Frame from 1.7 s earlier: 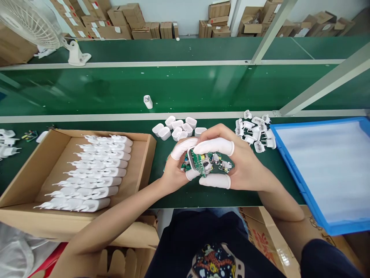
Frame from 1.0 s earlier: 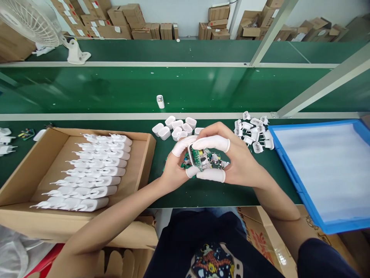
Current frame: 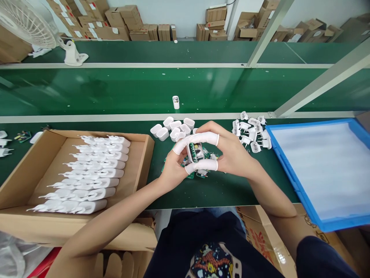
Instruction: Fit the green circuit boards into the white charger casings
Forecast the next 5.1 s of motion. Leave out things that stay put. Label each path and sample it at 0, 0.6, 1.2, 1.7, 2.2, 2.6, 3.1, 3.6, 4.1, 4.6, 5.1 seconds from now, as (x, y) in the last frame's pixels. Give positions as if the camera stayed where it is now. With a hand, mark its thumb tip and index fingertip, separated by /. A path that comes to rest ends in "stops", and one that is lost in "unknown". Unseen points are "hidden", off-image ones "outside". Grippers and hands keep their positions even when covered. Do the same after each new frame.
white charger casing: (195, 152) (195, 153) (194, 154) (215, 122) (189, 101) (194, 104) stops
green circuit board: (195, 152) (195, 153) (195, 154) (224, 121) hidden hidden hidden hidden hidden hidden hidden
white charger casing: (197, 133) (197, 133) (197, 133) (197, 133) (197, 133) (197, 133) (202, 147) (214, 193) (209, 188) stops
green circuit board: (222, 167) (222, 167) (222, 167) (222, 167) (222, 167) (222, 167) (222, 167) (222, 167) (228, 165) (196, 155) (193, 148)
left hand: (205, 171)/(196, 140) (205, 173)/(195, 140) (206, 171)/(192, 136) (201, 160)/(193, 133) (200, 167)/(209, 166) (202, 172)/(212, 171) (200, 164)/(196, 138) (211, 209)/(220, 198) (214, 195)/(221, 183) (189, 152)/(206, 153) (190, 153)/(198, 146)
right hand: (193, 167)/(187, 147) (192, 167)/(187, 147) (193, 171)/(181, 146) (215, 142)/(218, 112) (188, 101)/(188, 94) (193, 117)/(196, 116) (205, 149)/(198, 144) (223, 171)/(223, 157) (229, 172)/(223, 159) (203, 165)/(184, 155) (200, 154)/(187, 143)

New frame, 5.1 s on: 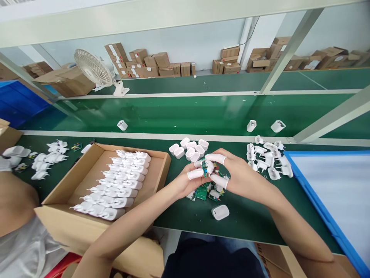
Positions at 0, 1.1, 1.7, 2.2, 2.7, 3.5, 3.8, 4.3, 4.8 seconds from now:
green circuit board: (208, 168) (210, 172) (213, 172) (215, 174) (211, 170) (212, 175) (212, 173) (215, 178) (213, 175)
left hand: (206, 172)/(213, 166) (210, 177)/(215, 169) (212, 179)/(218, 171) (213, 181)/(219, 173) (209, 172)/(216, 171) (208, 178)/(217, 176) (208, 176)/(216, 172) (212, 185)/(220, 180) (212, 180)/(219, 176)
right hand: (215, 174)/(204, 163) (215, 174)/(208, 171) (218, 178)/(213, 175) (219, 180)/(209, 170) (216, 172)/(209, 164) (220, 178)/(214, 176) (214, 177)/(209, 171) (216, 178)/(212, 174) (210, 174)/(208, 172)

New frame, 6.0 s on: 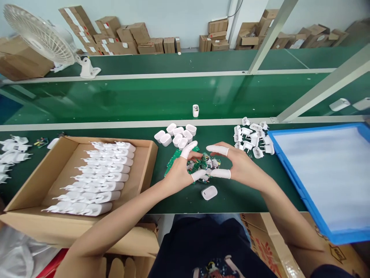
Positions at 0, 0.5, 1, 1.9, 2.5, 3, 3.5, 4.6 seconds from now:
white charger casing: (209, 192) (209, 192) (209, 192) (209, 192) (212, 192) (214, 192) (217, 192) (224, 192)
green circuit board: (198, 164) (209, 176) (210, 177) (211, 176) (220, 180) (228, 188) (242, 184) (228, 200)
left hand: (204, 173)/(201, 152) (211, 185)/(211, 155) (215, 189)/(211, 157) (213, 187)/(209, 158) (217, 195)/(218, 162) (205, 196)/(209, 191) (213, 199)/(217, 190) (214, 202)/(226, 181)
right hand: (209, 173)/(204, 151) (213, 185)/(212, 165) (215, 192)/(220, 183) (218, 188)/(221, 182) (219, 188)/(223, 171) (232, 193)/(230, 178) (249, 187)/(242, 173) (228, 216)/(237, 194)

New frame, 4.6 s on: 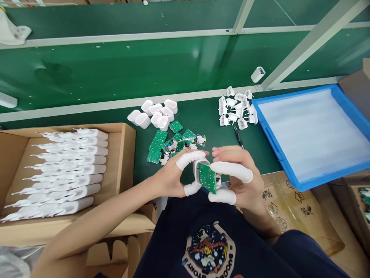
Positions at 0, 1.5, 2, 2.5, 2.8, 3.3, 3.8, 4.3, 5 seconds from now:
white charger casing: (200, 171) (206, 170) (219, 163) (213, 64) (208, 66) (278, 54) stops
green circuit board: (208, 178) (205, 171) (207, 165) hidden hidden hidden hidden hidden hidden
green circuit board: (189, 136) (189, 136) (189, 136) (189, 136) (189, 136) (189, 136) (186, 136) (189, 149) (190, 160)
left hand: (198, 180)/(207, 157) (199, 179)/(207, 155) (196, 168)/(196, 140) (188, 160)/(197, 151) (187, 159)/(196, 149) (192, 167)/(197, 166) (191, 160)/(196, 160) (188, 151)/(197, 151) (195, 167)/(203, 162)
right hand: (209, 194)/(217, 170) (198, 191)/(207, 161) (202, 181)/(204, 158) (206, 70)/(208, 63) (204, 70)/(206, 64) (185, 127)/(176, 121) (189, 142)/(186, 134) (187, 153)/(201, 150) (198, 165)/(187, 151)

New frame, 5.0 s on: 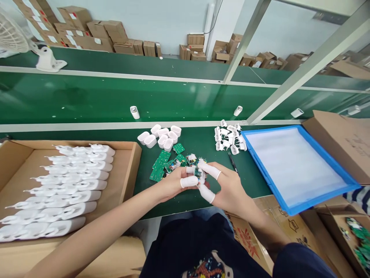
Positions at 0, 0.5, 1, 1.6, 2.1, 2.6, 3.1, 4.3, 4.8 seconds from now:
green circuit board: (199, 175) (203, 179) (203, 179) (204, 183) (203, 181) (202, 173) (200, 174) (180, 117) (194, 140)
white charger casing: hidden hidden hidden (170, 143) (170, 143) (170, 143) (170, 143) (166, 143) (177, 161)
left hand: (203, 181)/(208, 179) (207, 183)/(205, 181) (206, 184)/(205, 179) (208, 193)/(208, 195) (205, 187)/(209, 187) (201, 177)/(205, 179) (201, 184)/(200, 167) (178, 153)/(171, 141) (189, 166)/(182, 148)
right hand: (205, 181)/(197, 166) (206, 188)/(200, 174) (207, 187)/(200, 174) (207, 190)/(202, 179) (201, 186)/(200, 178) (198, 181)/(196, 168) (201, 182)/(197, 165) (183, 114)/(179, 116) (205, 134)/(184, 124)

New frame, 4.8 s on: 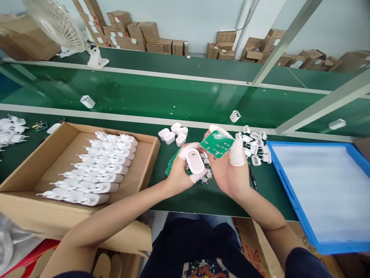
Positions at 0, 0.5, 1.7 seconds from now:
green circuit board: (217, 144) hidden (195, 163)
white charger casing: (195, 161) (208, 163) (188, 159)
left hand: (206, 168)/(201, 148) (209, 175)/(209, 157) (202, 166)/(198, 142)

